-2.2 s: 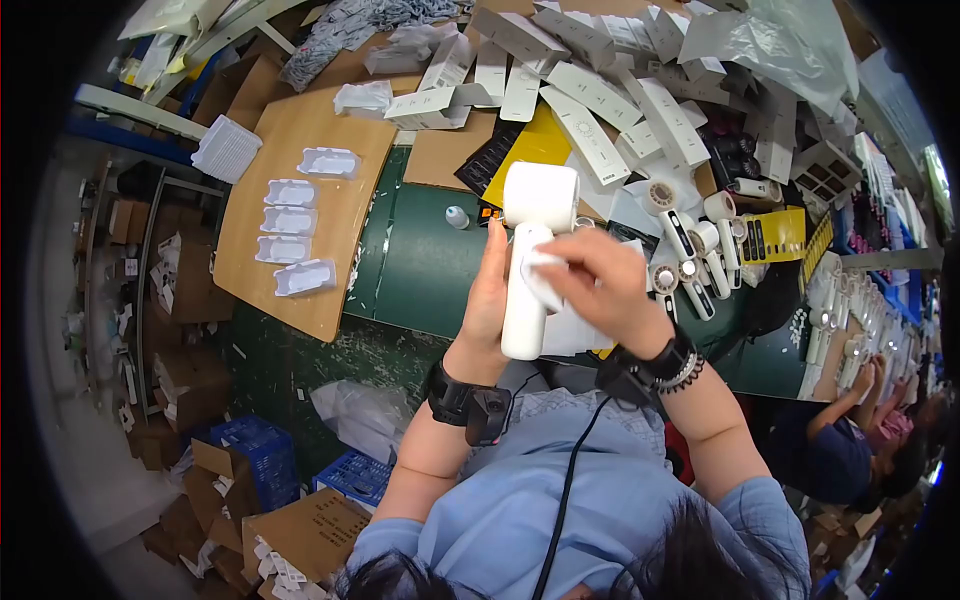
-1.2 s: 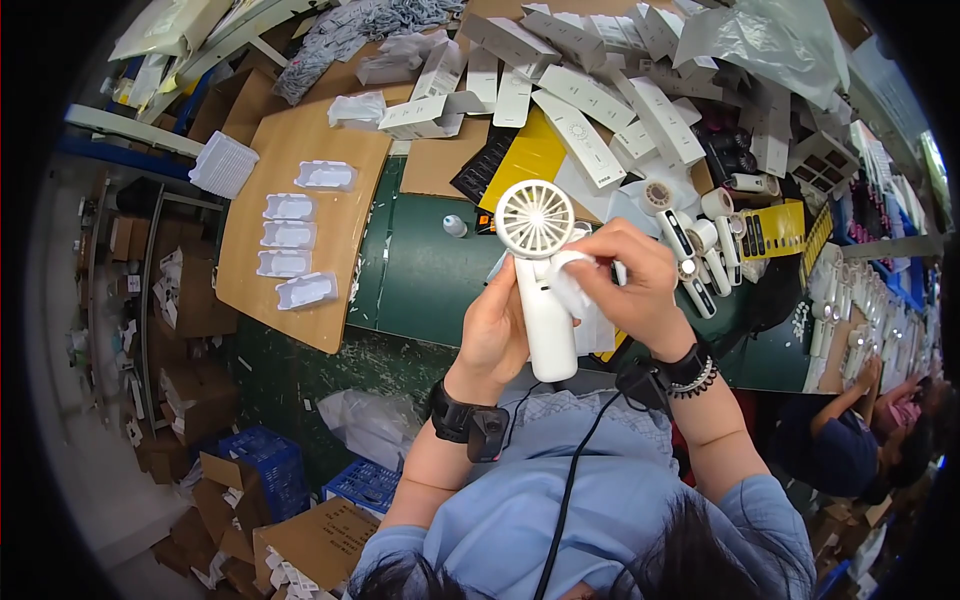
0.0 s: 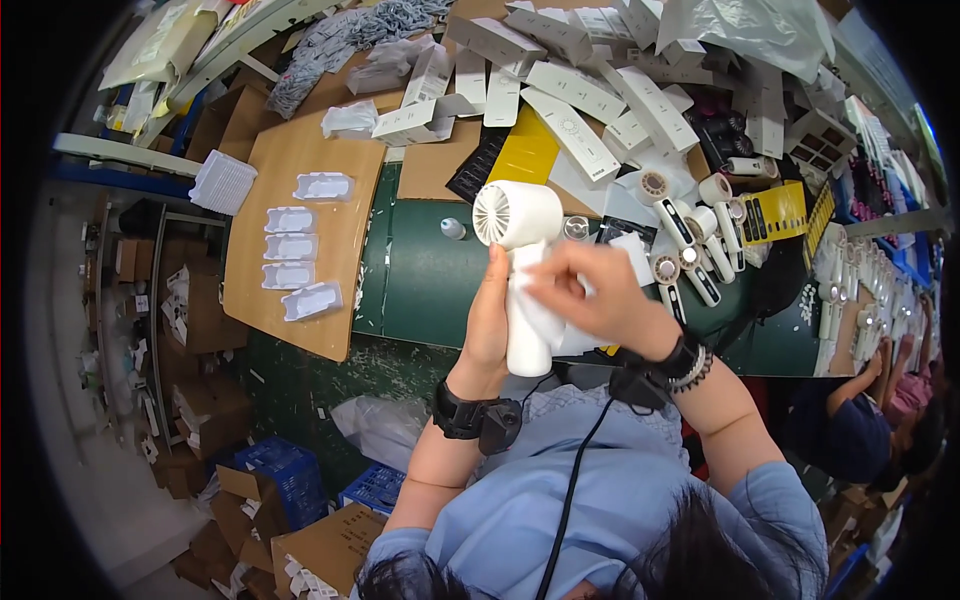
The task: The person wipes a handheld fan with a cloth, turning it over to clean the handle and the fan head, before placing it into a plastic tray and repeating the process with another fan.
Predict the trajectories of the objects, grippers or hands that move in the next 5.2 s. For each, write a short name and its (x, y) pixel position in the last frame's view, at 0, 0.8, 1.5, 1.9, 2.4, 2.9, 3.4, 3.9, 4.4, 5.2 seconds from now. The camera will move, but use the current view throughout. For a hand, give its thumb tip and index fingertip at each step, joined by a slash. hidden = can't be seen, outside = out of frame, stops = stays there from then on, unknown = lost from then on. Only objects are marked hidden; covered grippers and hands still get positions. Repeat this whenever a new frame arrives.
white handheld fan: (525, 262) (500, 266) (507, 267) (517, 273) (500, 281) (514, 288) (530, 290) (543, 287) (549, 281) (528, 271)
white wiping cloth: (537, 304) (529, 391) (536, 339) (540, 372) (647, 269) hidden hidden hidden hidden hidden
white rectangular sponge: (633, 256) (633, 256) (633, 256) (633, 256) (633, 256) (625, 253) (591, 336) (554, 348) (544, 349) (528, 383)
left hand: (480, 243)/(551, 251) (456, 248)/(525, 258) (468, 248)/(515, 257) (487, 252)/(529, 259) (467, 264)/(515, 277) (487, 268)/(524, 281) (506, 266)/(534, 264) (521, 268)/(551, 274) (532, 265)/(550, 259) (479, 247)/(542, 254)
right hand: (534, 292)/(535, 280) (537, 390)/(535, 381) (523, 342)/(534, 337) (535, 357)/(551, 358) (672, 243)/(676, 246) (622, 265)/(634, 246) (637, 345)/(606, 315) (586, 381)/(551, 369) (595, 344)/(558, 328) (572, 377)/(541, 363)

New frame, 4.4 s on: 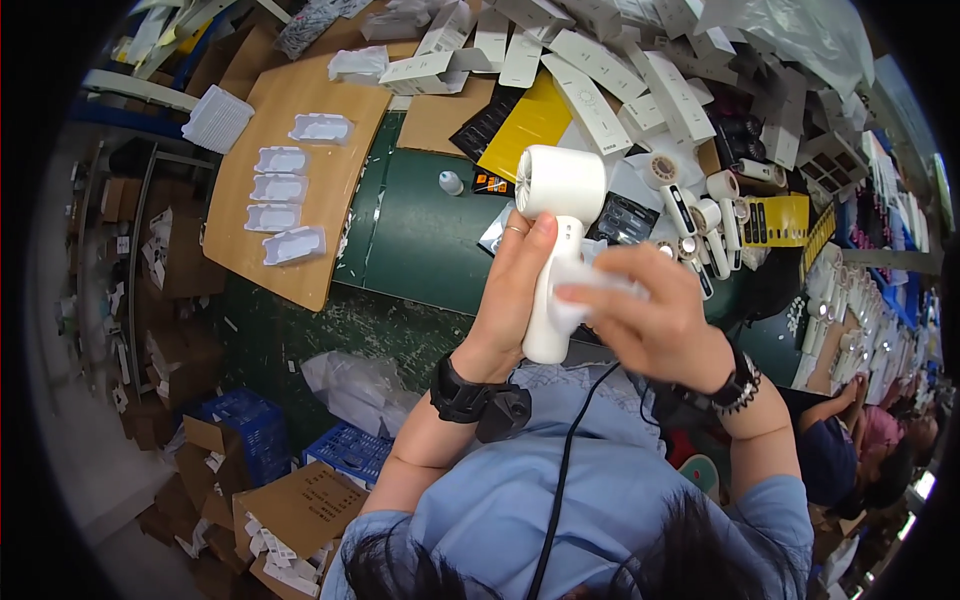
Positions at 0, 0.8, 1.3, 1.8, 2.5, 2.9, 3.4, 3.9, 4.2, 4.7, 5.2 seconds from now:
white handheld fan: (558, 240) (537, 227) (533, 213) (538, 218) (543, 229) (542, 230) (540, 233) (522, 227) (543, 250) (553, 265) (569, 272)
white wiping cloth: hidden hidden hidden (647, 217) (536, 293) (613, 276) (583, 238) (633, 298) (599, 186) (625, 206) (659, 197)
white rectangular sponge: (578, 292) (546, 336) (642, 234) (668, 235) stops
left hand: (544, 220)/(561, 218) (488, 194)/(553, 212) (490, 191)/(564, 189) (500, 190)/(580, 194) (513, 206)/(582, 214) (522, 200)/(585, 205) (514, 200)/(580, 200) (486, 202)/(562, 222) (509, 217)/(578, 266) (521, 231)/(586, 299) (539, 240)/(601, 314)
right hand: (599, 312)/(567, 288) (571, 345)/(543, 324) (632, 248)/(638, 226) (662, 227)/(666, 210) (570, 323)/(542, 330) (640, 279)/(629, 273) (576, 268)/(568, 248) (631, 298)/(625, 290) (615, 236)/(587, 224) (595, 201)/(552, 182) (609, 260)/(585, 182)

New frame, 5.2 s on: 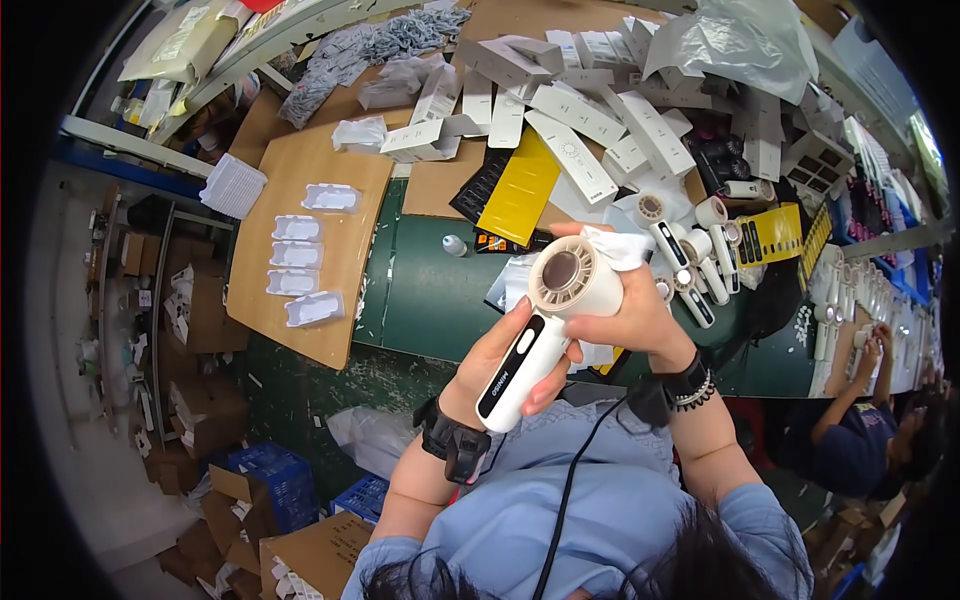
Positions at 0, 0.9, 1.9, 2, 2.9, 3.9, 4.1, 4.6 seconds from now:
white handheld fan: (546, 324) (548, 308) (544, 365) (543, 363) (556, 345) (547, 310) (547, 311) (554, 324)
white wiping cloth: (618, 247) hidden (551, 338) (541, 331) (554, 329) (526, 353) (545, 343) (599, 354)
left hand: (520, 298)/(579, 358) (571, 358)/(548, 325) (536, 394)/(533, 356) (540, 403)/(538, 366) (538, 387)/(534, 352) (554, 372)/(535, 343) (563, 375)/(539, 347) (527, 372)/(524, 346)
right hand: (574, 312)/(555, 242) (583, 294)/(541, 286) (573, 324)/(519, 309) (568, 336)/(523, 324) (582, 334)/(548, 319) (565, 381)/(541, 379) (570, 379)/(548, 371) (606, 337)/(602, 321)

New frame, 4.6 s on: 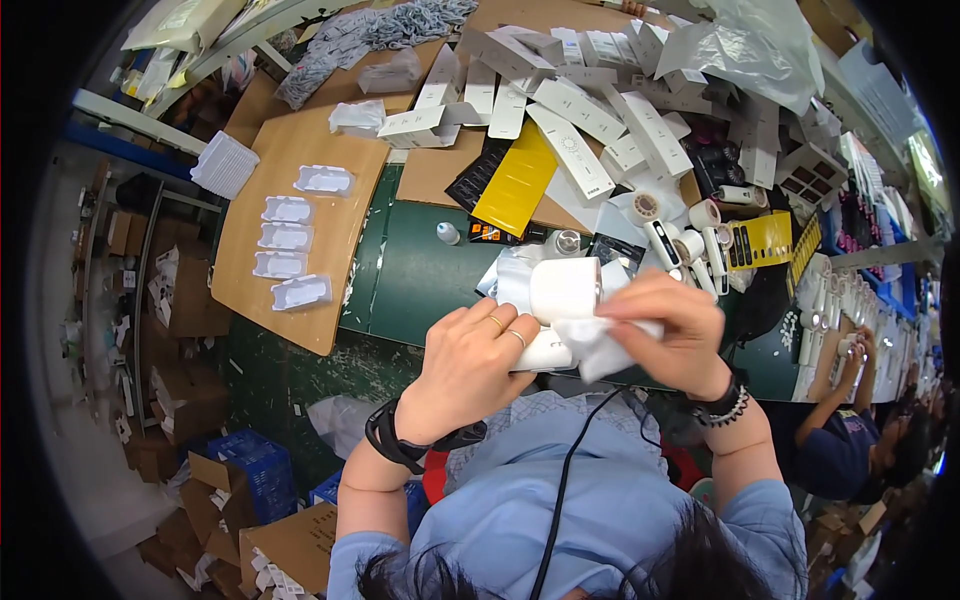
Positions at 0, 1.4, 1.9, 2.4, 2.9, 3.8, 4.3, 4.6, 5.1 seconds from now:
white handheld fan: (555, 312) (561, 365) (557, 338) (516, 293) (520, 309) (553, 306) (538, 333) (518, 343) (534, 324)
white wiping cloth: (603, 342) (579, 306) (593, 297) (604, 290) (559, 272) (616, 280) (579, 274) (597, 268) hidden
left hand: (525, 361)/(525, 334) (501, 364)/(511, 356) (541, 348)/(535, 339) (515, 327)/(518, 326) (547, 338)/(540, 333) (559, 376)/(555, 367) (545, 363)/(553, 347) (492, 301)/(540, 311) (485, 265)/(553, 272)
right hand: (610, 326)/(608, 309) (587, 306)/(546, 293) (584, 285)/(536, 278) (617, 263)/(581, 243) (550, 287)/(538, 244) (647, 241)/(592, 206) (563, 318)/(556, 277) (596, 278)/(585, 255) (610, 283)/(619, 261)

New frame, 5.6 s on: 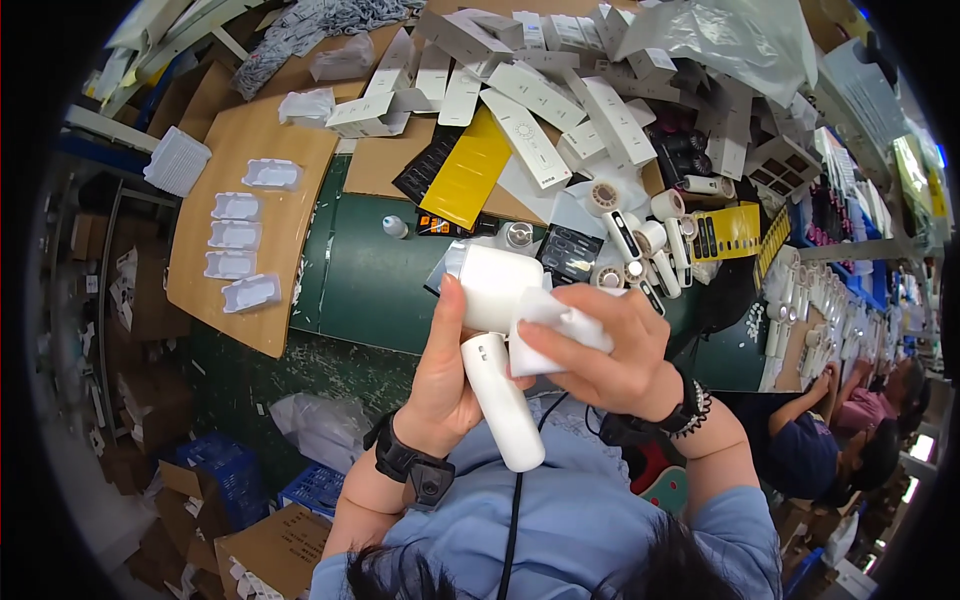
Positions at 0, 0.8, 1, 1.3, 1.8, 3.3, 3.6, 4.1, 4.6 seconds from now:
white handheld fan: (492, 339) (497, 343) (499, 342) (498, 335) (499, 336) (501, 331) (502, 332) (514, 340) (509, 329)
white wiping cloth: hidden (641, 281) (603, 298) (596, 283) hidden hidden hidden hidden hidden
white rectangular sponge: (552, 333) (600, 292) (559, 340) (556, 320) (550, 321) (558, 300) (556, 305) (562, 324) (562, 313)
left hand: (429, 267)/(508, 269) (430, 269)/(536, 285) (432, 266)/(532, 273) (434, 268)/(523, 271) (437, 260)/(523, 266) (437, 264)/(530, 270) (440, 274)/(523, 278) (459, 276)/(536, 286) (446, 263)/(533, 274)
right hand: (561, 349)/(537, 327) (587, 340)/(591, 294) (553, 361)/(545, 329) (550, 348)/(535, 326) (540, 322)/(534, 295) (549, 329)/(534, 301) (531, 352)/(530, 318) (538, 351)/(538, 319) (557, 333)/(537, 305)

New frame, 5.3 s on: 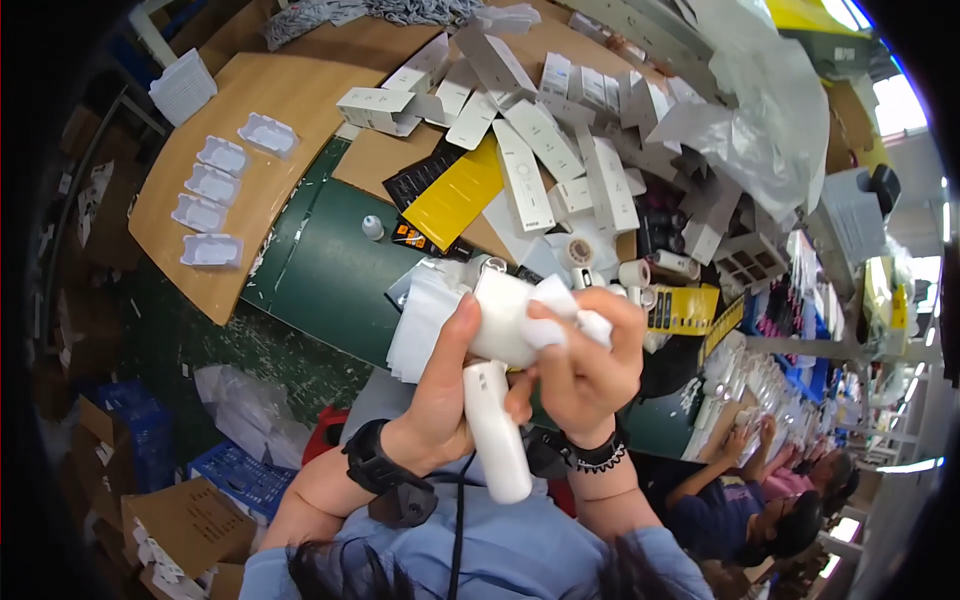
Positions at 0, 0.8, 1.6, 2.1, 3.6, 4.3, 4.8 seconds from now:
white handheld fan: (494, 369) (499, 365) (498, 374) (491, 359) (497, 382) (478, 334) (499, 355)
white wiping cloth: hidden hidden hidden hidden hidden (619, 294) (512, 334)
white rectangular sponge: (558, 315) (564, 369) (563, 326) (553, 324) hidden hidden hidden
left hand: (455, 294)/(537, 328) (465, 281)/(540, 312) (463, 297)/(542, 329) (456, 281)/(521, 311) (464, 278)/(564, 340) (435, 250)/(541, 280) (476, 272)/(534, 299)
right hand: (541, 344)/(540, 314) (557, 380)/(545, 369) (550, 339)/(543, 325) (535, 347)/(526, 335) (579, 299)/(566, 296) (622, 298)/(638, 276) (540, 315)/(516, 281)

